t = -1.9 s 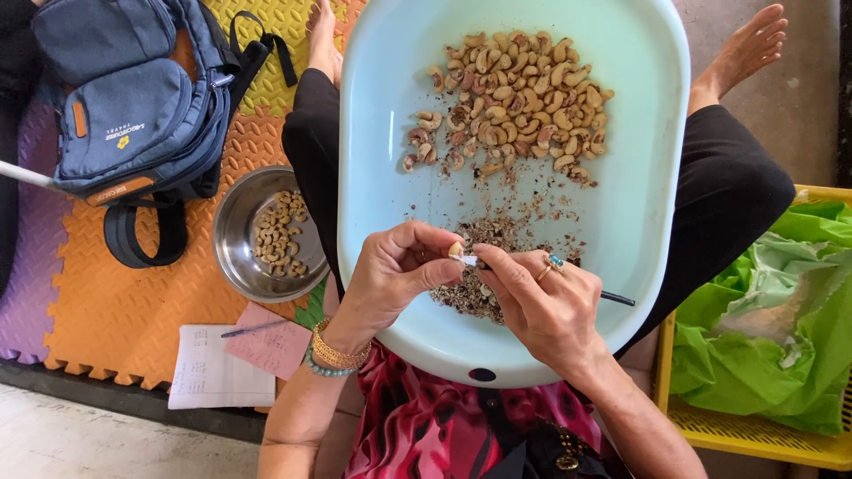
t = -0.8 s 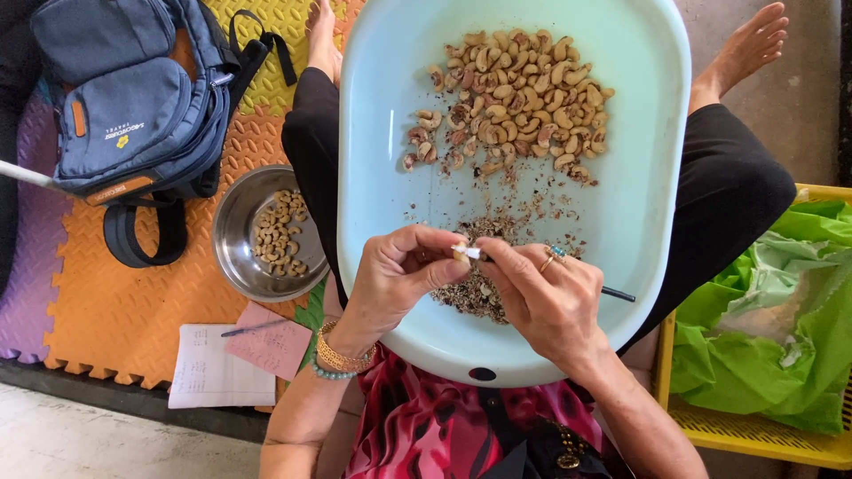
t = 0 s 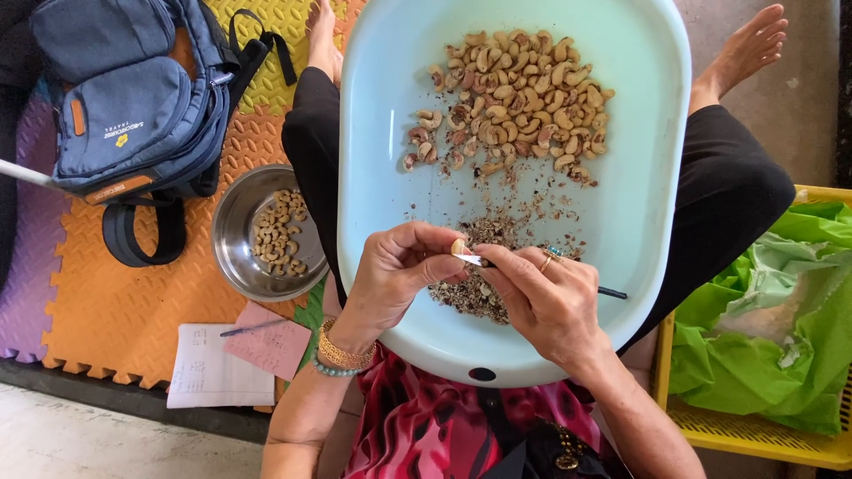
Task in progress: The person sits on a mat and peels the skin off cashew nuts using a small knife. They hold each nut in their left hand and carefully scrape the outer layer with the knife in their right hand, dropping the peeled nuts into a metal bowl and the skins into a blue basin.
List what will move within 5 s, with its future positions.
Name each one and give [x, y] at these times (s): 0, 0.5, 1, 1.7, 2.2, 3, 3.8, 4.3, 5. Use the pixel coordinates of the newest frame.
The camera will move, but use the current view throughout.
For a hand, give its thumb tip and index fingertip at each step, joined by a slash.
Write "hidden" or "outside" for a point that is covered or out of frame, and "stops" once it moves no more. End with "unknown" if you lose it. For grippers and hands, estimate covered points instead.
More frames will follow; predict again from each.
small knife with black handle: [541, 275] [544, 274] [539, 275] [540, 276] [545, 272] [552, 268] [534, 282] [542, 258] [541, 280]
cashew nut: [459, 247] [459, 251] [462, 249] [460, 250] [460, 252] [493, 244] [463, 254] [490, 248] [472, 236]
left hand: [457, 264]/[456, 238] [455, 266]/[458, 239] [459, 265]/[459, 241] [458, 266]/[456, 241] [461, 267]/[461, 237] [475, 257]/[481, 244] [452, 274]/[462, 255] [482, 262]/[487, 243] [463, 244]/[470, 225]
right hand: [493, 264]/[481, 250] [498, 260]/[484, 247] [492, 264]/[481, 250] [494, 264]/[482, 252] [499, 259]/[486, 243] [519, 273]/[527, 252] [507, 290]/[507, 277] [508, 257]/[498, 257] [498, 269]/[487, 249]

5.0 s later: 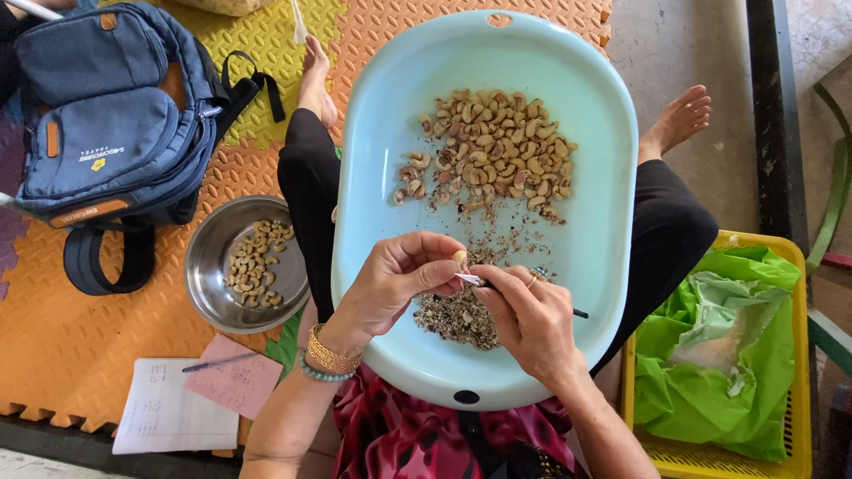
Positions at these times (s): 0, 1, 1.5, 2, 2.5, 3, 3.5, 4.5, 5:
cashew nut: [459, 258] [461, 260] [467, 263] [472, 268] [471, 277] [470, 281] [458, 270] stops
left hand: [452, 264]/[457, 249] [454, 267]/[459, 254] [461, 273]/[459, 256] [467, 282]/[463, 267] [469, 296]/[471, 270] [467, 292]/[474, 270] [456, 284]/[458, 263] stops

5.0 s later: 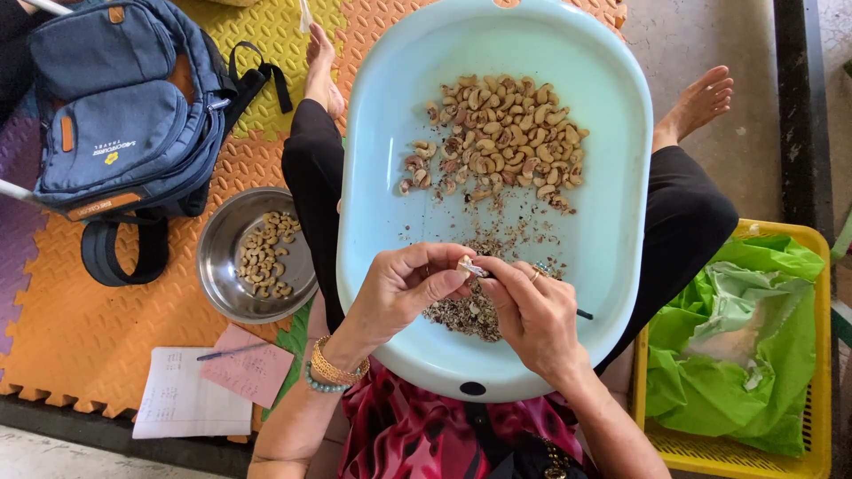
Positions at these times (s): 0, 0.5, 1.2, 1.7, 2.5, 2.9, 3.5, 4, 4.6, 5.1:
cashew nut: [465, 263] [461, 266] [458, 255] [460, 255] [463, 264] [463, 257] [469, 280] [456, 264] stops

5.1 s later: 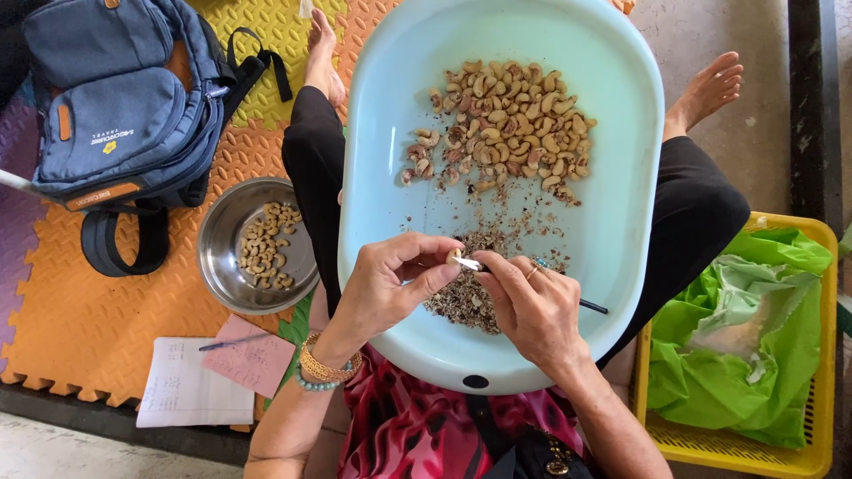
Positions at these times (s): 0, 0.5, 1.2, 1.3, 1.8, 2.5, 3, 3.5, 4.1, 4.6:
small knife with black handle: [530, 285] [529, 284] [531, 259] [529, 257] [528, 254] [531, 255] [530, 249] [534, 281] stops
cashew nut: [454, 255] [461, 275] [313, 238] hidden hidden hidden hidden hidden hidden hidden
cashew nut: hidden hidden hidden hidden hidden hidden [467, 157] [477, 236] [474, 246] [474, 261]
left hand: [454, 273]/[456, 251] [458, 288]/[466, 270] [309, 243]/[315, 222] [277, 230]/[277, 221] [298, 161]/[300, 151] [417, 133]/[429, 131] [466, 171]/[476, 155] [471, 252]/[478, 223] [468, 268]/[471, 238] [471, 275]/[477, 247]
right hand: [487, 269]/[478, 254] [485, 267]/[477, 251] [529, 260]/[511, 242] [528, 260]/[511, 242] [529, 259]/[510, 243] [530, 259]/[512, 245] [532, 253]/[514, 237] [503, 264]/[489, 247] stops

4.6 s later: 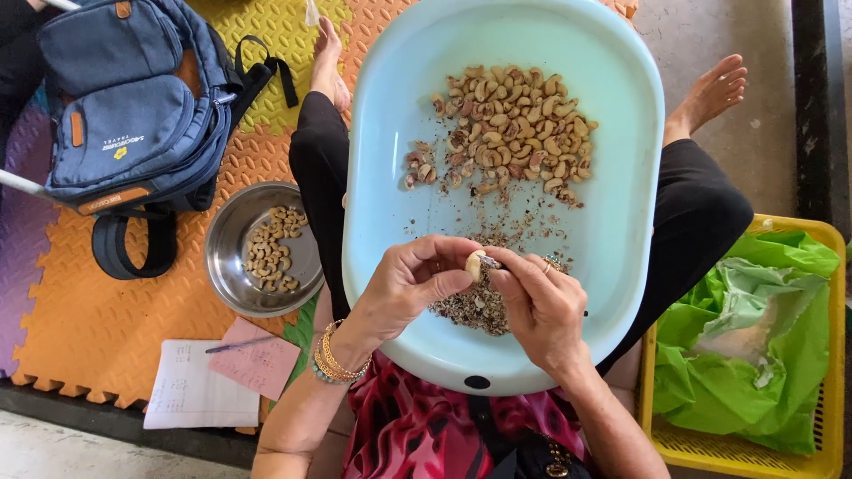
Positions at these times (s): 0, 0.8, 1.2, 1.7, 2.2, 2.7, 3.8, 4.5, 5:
cashew nut: [474, 263] [469, 251] [468, 254] [461, 267] [459, 258] [456, 257] [452, 264] [446, 261] [449, 269]
left hand: [471, 277]/[476, 249] [465, 271]/[465, 244] [465, 273]/[463, 248] [455, 276]/[459, 251] [454, 278]/[458, 245] [456, 281]/[454, 248] [455, 284]/[451, 253] [437, 274]/[444, 245] [448, 293]/[450, 255]
right hand: [501, 270]/[488, 250] [491, 272]/[478, 255] [490, 271]/[477, 256] [501, 268]/[486, 251] [487, 277]/[474, 265] [483, 279]/[471, 266] [479, 275]/[473, 261] [486, 273]/[474, 267] [480, 281]/[467, 274]

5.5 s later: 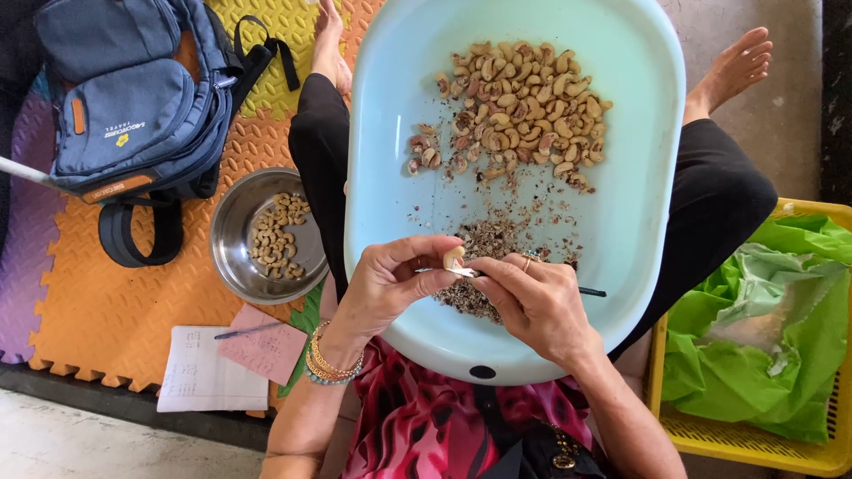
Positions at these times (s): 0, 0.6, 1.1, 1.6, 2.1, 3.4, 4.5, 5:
right hand: [480, 273]/[468, 264] [483, 271]/[475, 254] [487, 274]/[471, 264] [480, 274]/[468, 263] [498, 275]/[479, 257] [498, 266]/[476, 268] [493, 277]/[479, 266] [496, 267]/[483, 256]

